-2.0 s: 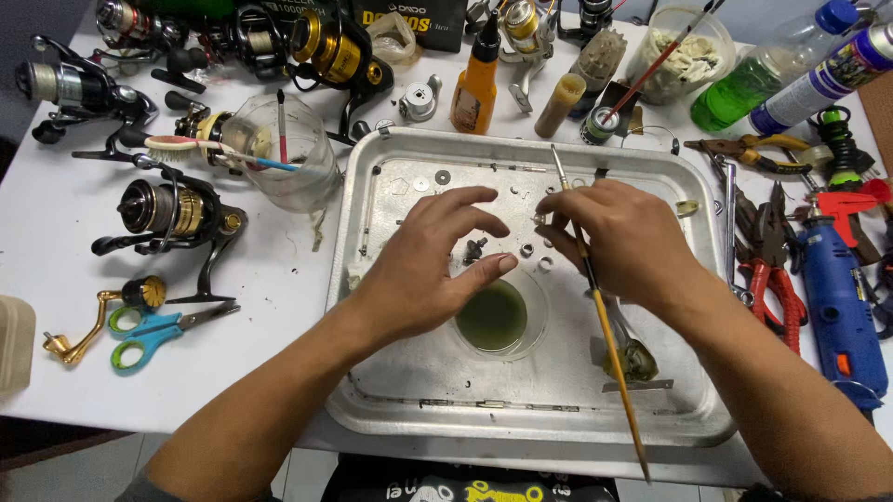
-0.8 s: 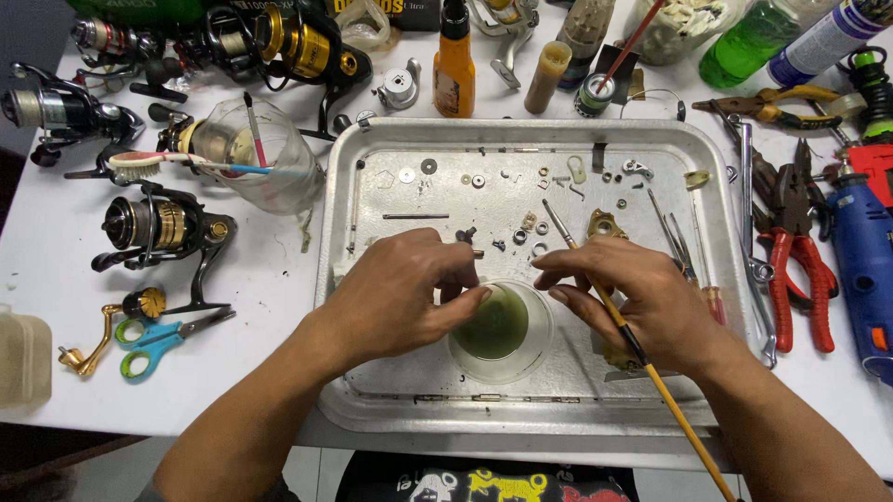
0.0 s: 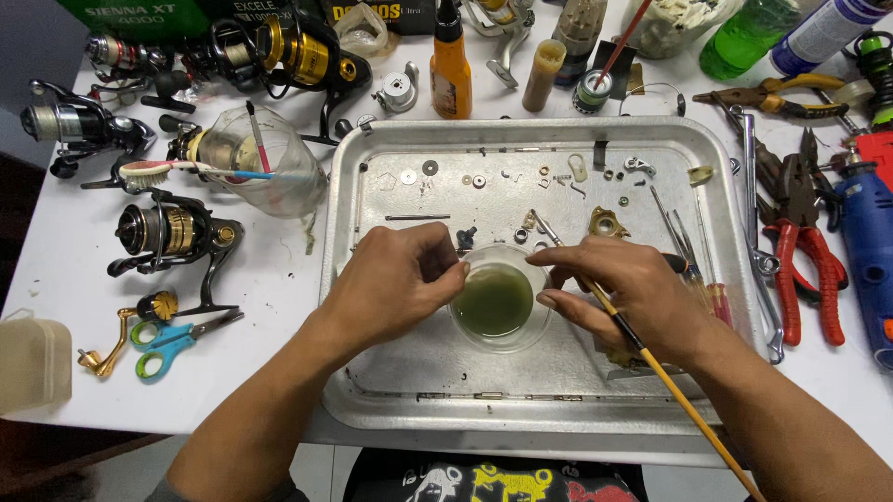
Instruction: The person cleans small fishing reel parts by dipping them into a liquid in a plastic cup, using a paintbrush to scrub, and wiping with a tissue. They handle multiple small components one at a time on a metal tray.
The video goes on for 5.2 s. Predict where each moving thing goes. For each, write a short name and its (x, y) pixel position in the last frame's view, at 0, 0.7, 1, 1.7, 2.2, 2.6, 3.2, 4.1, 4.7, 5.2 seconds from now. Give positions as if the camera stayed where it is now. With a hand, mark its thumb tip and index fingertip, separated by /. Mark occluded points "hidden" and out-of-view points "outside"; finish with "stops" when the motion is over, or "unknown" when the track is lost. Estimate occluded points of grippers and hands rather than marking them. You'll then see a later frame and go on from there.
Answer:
yellow-handled paintbrush: (643, 354) (640, 353) (650, 353) (657, 352) (700, 356) (685, 360) (691, 361) (682, 359) (683, 364) (688, 352)
left hand: (462, 271)/(444, 279) (505, 304)/(498, 316) (517, 303)/(501, 298) (508, 303)/(508, 292) (476, 296)/(477, 291) (480, 298)/(479, 295) stops
right hand: (543, 299)/(531, 263) (546, 289)/(534, 259) (556, 278)/(547, 255) (563, 271)/(548, 249) (556, 304)/(535, 297) (537, 319)/(522, 317) (545, 312)/(526, 313) (537, 319)/(522, 319) (538, 316)/(522, 319) (542, 314)/(524, 317)

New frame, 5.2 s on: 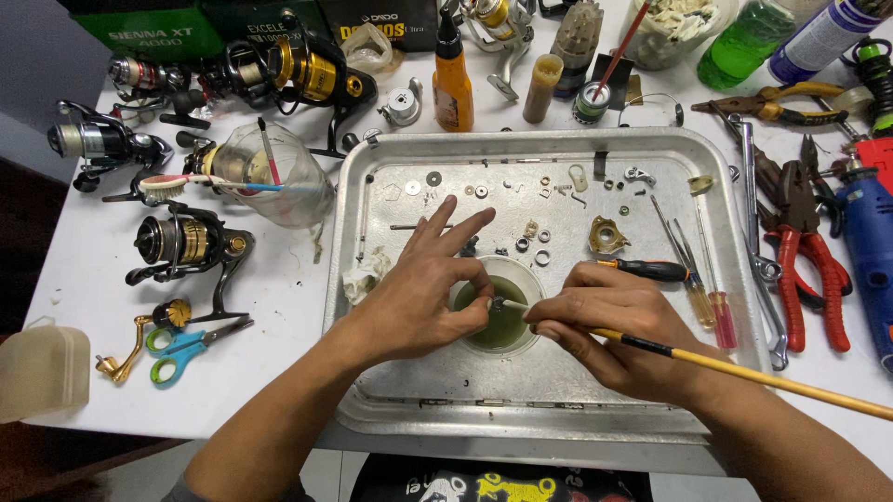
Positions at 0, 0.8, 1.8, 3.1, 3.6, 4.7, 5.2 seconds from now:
yellow-handled paintbrush: (684, 356) (679, 363) (679, 364) (696, 359) (681, 379) (684, 374) (690, 375)

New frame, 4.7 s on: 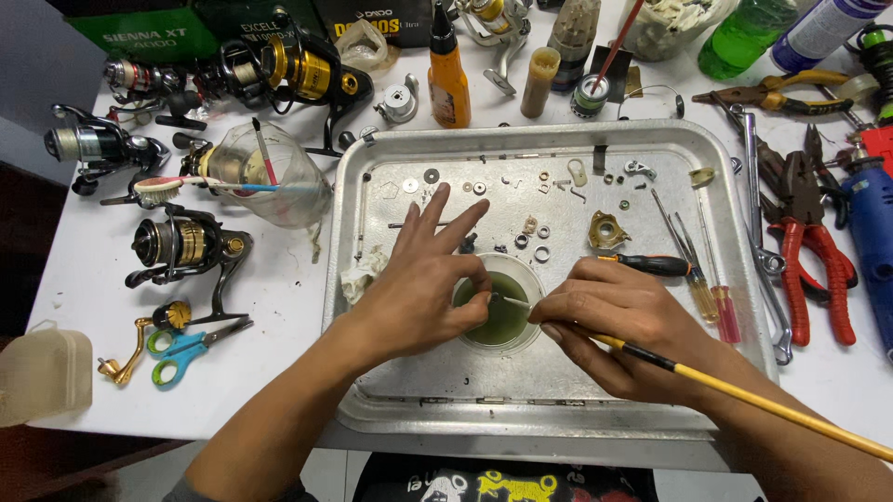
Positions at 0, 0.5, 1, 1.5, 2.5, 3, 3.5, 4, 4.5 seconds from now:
yellow-handled paintbrush: (684, 371) (690, 372) (665, 373) (668, 363) (668, 371) (676, 365) (669, 376) (680, 365) (609, 391)
small round metal washer: (494, 296) (492, 297) (489, 298) (488, 295) (491, 298) (490, 294) (493, 295) (508, 303) (528, 329)
left hand: (482, 304)/(479, 300) (473, 309)/(474, 298) (476, 305)/(477, 302) (478, 302)/(479, 300) (482, 300)/(483, 295) (477, 296)/(475, 292) (480, 301)/(478, 297) (505, 297)/(492, 299) (533, 348)/(514, 307)
right hand: (545, 322)/(530, 326) (546, 324)/(534, 326) (532, 324)/(524, 321) (537, 316)/(525, 321) (536, 326)/(528, 327) (547, 316)/(537, 321) (544, 317)/(533, 319) (559, 301)/(543, 295) (552, 335)/(538, 316)

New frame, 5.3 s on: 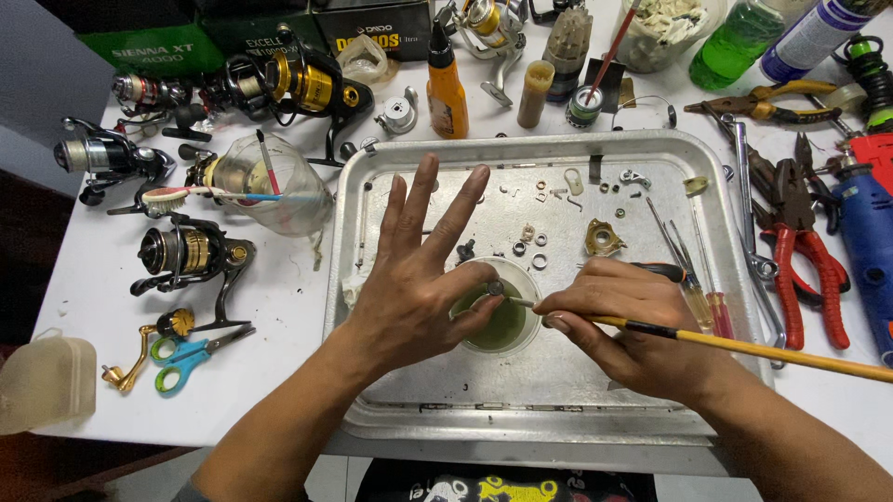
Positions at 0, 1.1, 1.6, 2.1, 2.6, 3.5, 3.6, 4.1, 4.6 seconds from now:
yellow-handled paintbrush: (687, 336) (713, 355) (623, 380) (605, 387) (610, 357) (604, 314) (610, 310) (598, 345) (599, 354)
clear plastic cup of green liquid: (494, 307) (494, 307) (494, 307) (494, 307) (494, 307) (494, 307) (494, 307) (493, 325) (489, 306)
small round metal washer: (495, 289) (502, 284) (504, 307) (515, 312) (532, 290) (561, 228) (559, 229) (547, 240) (547, 240)
left hand: (502, 292)/(483, 280) (493, 306)/(476, 315) (501, 311)/(490, 299) (520, 322)/(493, 304) (474, 304)/(465, 282) (468, 309)/(459, 296) (467, 311)/(458, 297) (471, 304)/(472, 298) (459, 275)/(466, 275)
right hand: (551, 318)/(538, 310) (564, 314)/(550, 306) (532, 308)/(534, 291) (537, 311)/(534, 305) (546, 295)/(550, 282) (582, 239)/(570, 230) (575, 226)/(571, 219) (527, 292)/(525, 280) (520, 337)/(522, 285)

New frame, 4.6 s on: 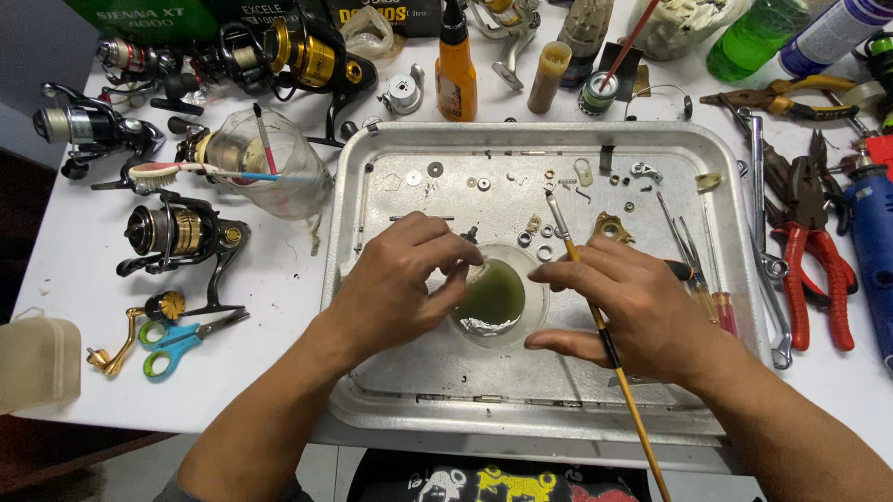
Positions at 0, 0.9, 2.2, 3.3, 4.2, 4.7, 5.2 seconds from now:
yellow-handled paintbrush: (611, 351) (654, 352) (628, 366) (637, 354) (638, 353) (628, 372) (620, 365)
clear plastic cup of green liquid: (495, 297) (526, 321) (527, 344) (530, 325) (521, 330) (512, 344) (507, 336)
left hand: (467, 265)/(474, 265) (482, 351)/(473, 347) (494, 392)/(486, 355) (502, 361)/(508, 329) (503, 387)/(525, 299) (486, 392)/(507, 315) (472, 380)/(497, 312)
right hand: (529, 331)/(533, 278) (588, 314)/(558, 294) (568, 316)/(548, 317) (584, 294)/(572, 304) (581, 294)/(563, 299) (573, 318)/(551, 316) (572, 308)/(542, 304)

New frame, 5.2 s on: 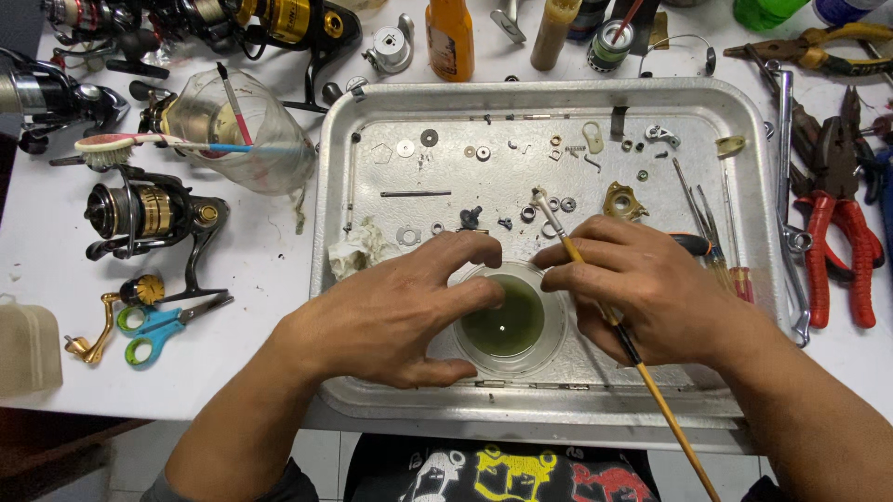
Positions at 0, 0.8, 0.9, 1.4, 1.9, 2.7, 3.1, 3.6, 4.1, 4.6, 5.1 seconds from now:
yellow-handled paintbrush: (632, 353) (658, 308) (664, 295) (710, 268) (747, 207) (729, 103) (741, 94) (850, 119) (722, 174) (740, 117) (748, 158)
clear plastic cup of green liquid: (509, 319) (507, 262) (505, 245) (506, 238) (510, 243) (518, 255) (507, 250) (501, 250) (499, 270) (502, 281) (504, 289)
left hand: (472, 369)/(498, 297) (502, 327)/(510, 216) (499, 310)/(504, 205) (505, 310)/(500, 191) (502, 313)/(505, 197) (505, 324)/(515, 212) (499, 318)/(507, 211) (498, 323)/(496, 207) (491, 341)/(499, 218) (492, 346)/(504, 231) (495, 355)/(510, 241)
right hand: (580, 291)/(547, 286) (608, 235)/(570, 220) (613, 222)/(579, 209) (621, 207)/(598, 175) (647, 200)/(606, 198) (636, 194)/(643, 227) (648, 185)/(662, 235) (726, 104)/(717, 111) (873, 74)/(809, 63) (722, 106)/(736, 71) (722, 137)/(755, 109)

